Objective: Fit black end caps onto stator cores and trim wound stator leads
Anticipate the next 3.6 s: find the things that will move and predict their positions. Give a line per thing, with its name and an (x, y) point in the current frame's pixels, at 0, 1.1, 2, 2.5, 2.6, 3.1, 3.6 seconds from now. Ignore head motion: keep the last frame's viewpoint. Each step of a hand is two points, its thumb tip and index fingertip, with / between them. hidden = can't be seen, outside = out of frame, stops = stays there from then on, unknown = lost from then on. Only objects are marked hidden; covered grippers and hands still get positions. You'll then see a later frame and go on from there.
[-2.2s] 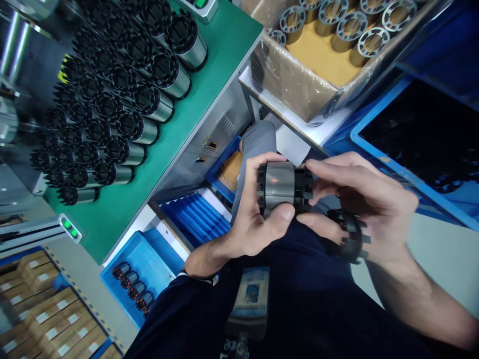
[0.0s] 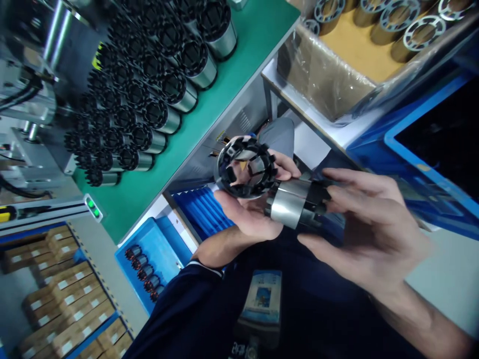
steel stator core: (245, 170) (185, 216) (205, 233) (157, 259) (138, 239) (141, 181) (128, 194)
steel stator core: (290, 203) (231, 223) (227, 256) hidden hidden hidden hidden
black plastic end cap: (270, 200) (213, 221) hidden hidden hidden hidden hidden
black plastic end cap: (245, 166) (184, 216) (208, 226) (155, 265) (136, 242) (138, 180) hidden
black plastic end cap: (316, 207) (249, 225) (232, 252) hidden hidden hidden hidden
left hand: (199, 189)/(262, 155) (135, 220)/(178, 172) (186, 242)/(219, 214) (159, 262)/(156, 236) (154, 239)/(134, 226) (158, 186)/(133, 168) (149, 199)/(129, 189)
right hand: (293, 229)/(341, 188) (258, 244)/(259, 202) unknown

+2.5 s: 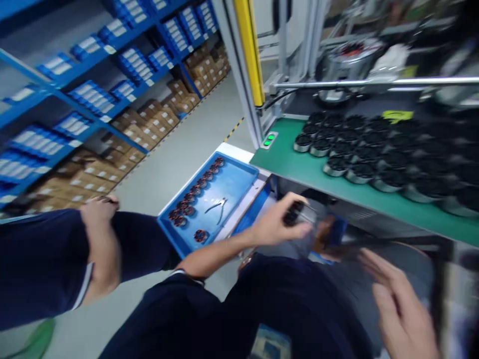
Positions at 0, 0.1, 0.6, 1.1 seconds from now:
steel stator core: (299, 213) (293, 188) (312, 164) (302, 160)
black plastic end cap: (293, 212) (290, 187) (313, 162) hidden
left hand: (314, 223)/(313, 206) (301, 201)/(301, 182) (313, 176)/(323, 156) (308, 177)/(308, 160)
right hand: (373, 288)/(368, 257) (376, 289)/(364, 267) (289, 277)/(283, 262) (288, 254)/(281, 239)

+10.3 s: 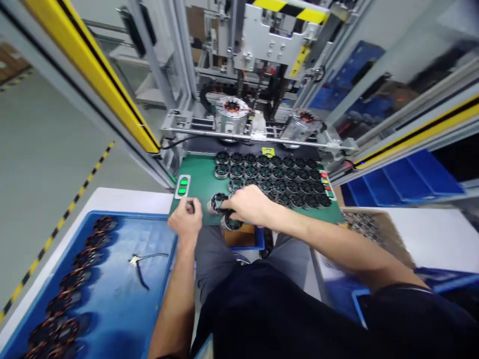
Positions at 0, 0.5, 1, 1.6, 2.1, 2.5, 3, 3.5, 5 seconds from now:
steel stator core: (282, 216) (332, 229) (267, 221) (264, 217) stops
steel stator core: (271, 207) (314, 226) (250, 220) (248, 216) stops
stator core with black caps: (222, 172) (222, 172) (222, 172) (222, 172) (222, 172) (226, 170) (268, 202) (278, 212) (278, 213)
stator core with black caps: (222, 159) (222, 159) (222, 159) (222, 159) (222, 159) (227, 156) (290, 207) (293, 212) (294, 213)
copper-wound stator: (306, 118) (306, 118) (306, 118) (306, 118) (306, 118) (306, 118) (306, 118) (306, 118) (345, 70)
left hand: (197, 199)/(196, 203) (200, 197)/(198, 203) (204, 198)/(202, 199) (205, 197)/(203, 202) (206, 197)/(204, 203) (203, 198)/(202, 204) (203, 198)/(201, 204) (203, 198)/(202, 203) (245, 118)/(231, 110)

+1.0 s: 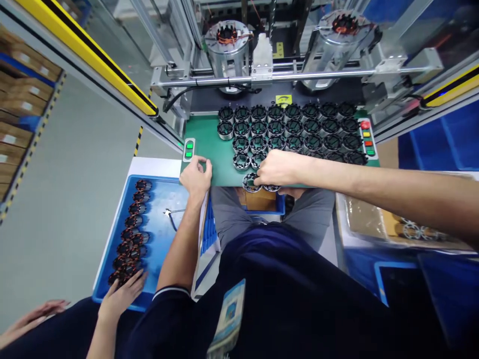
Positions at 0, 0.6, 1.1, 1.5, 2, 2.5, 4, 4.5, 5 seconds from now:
stator core with black caps: (225, 130) (225, 130) (225, 130) (228, 130) (268, 161) (287, 175) stops
stator core with black caps: (225, 115) (225, 115) (225, 115) (228, 114) (293, 166) (306, 174) stops
copper-wound stator: (227, 35) (227, 35) (227, 35) (227, 35) (227, 35) (227, 35) (232, 37) (212, 115) (202, 137)
copper-wound stator: (345, 24) (345, 24) (345, 24) (345, 24) (345, 24) (345, 24) outside (262, 150) (215, 139)
left hand: (207, 162)/(206, 163) (207, 161)/(207, 166) (209, 161)/(208, 166) (206, 162)/(206, 168) (206, 162)/(206, 168) (206, 161)/(206, 167) (245, 53)/(226, 46) (214, 122)/(200, 110) (208, 148)/(203, 139)
right hand: (268, 181)/(266, 185) (261, 173)/(259, 179) (234, 138)/(232, 132) (212, 128)/(216, 115) (284, 160)/(272, 158) (302, 172)/(300, 176) outside (272, 166)/(284, 170) (216, 151)/(214, 141)

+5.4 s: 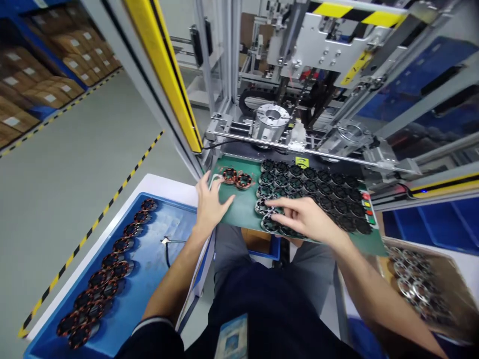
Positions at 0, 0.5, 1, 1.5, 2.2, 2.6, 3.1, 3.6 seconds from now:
stator core with black caps: (302, 229) (302, 229) (302, 229) (306, 231) (337, 260) (342, 248) (335, 246) (332, 251)
stator core with black caps: (320, 232) (320, 232) (320, 232) (344, 243) (384, 248) (385, 249) (383, 248) (381, 247)
left hand: (230, 197)/(223, 182) (269, 235)/(265, 230) (273, 242)/(270, 235) (314, 245)/(312, 241) (384, 288)/(353, 241) (398, 277)/(376, 237) (389, 281)/(369, 231) (355, 251)/(362, 232)
right hand: (269, 216)/(265, 205) (313, 258)/(311, 248) (320, 243)/(320, 233) (347, 255)/(346, 254) (405, 256)/(388, 237) (414, 251)/(376, 232) (390, 277)/(387, 221) (394, 280)/(373, 213)

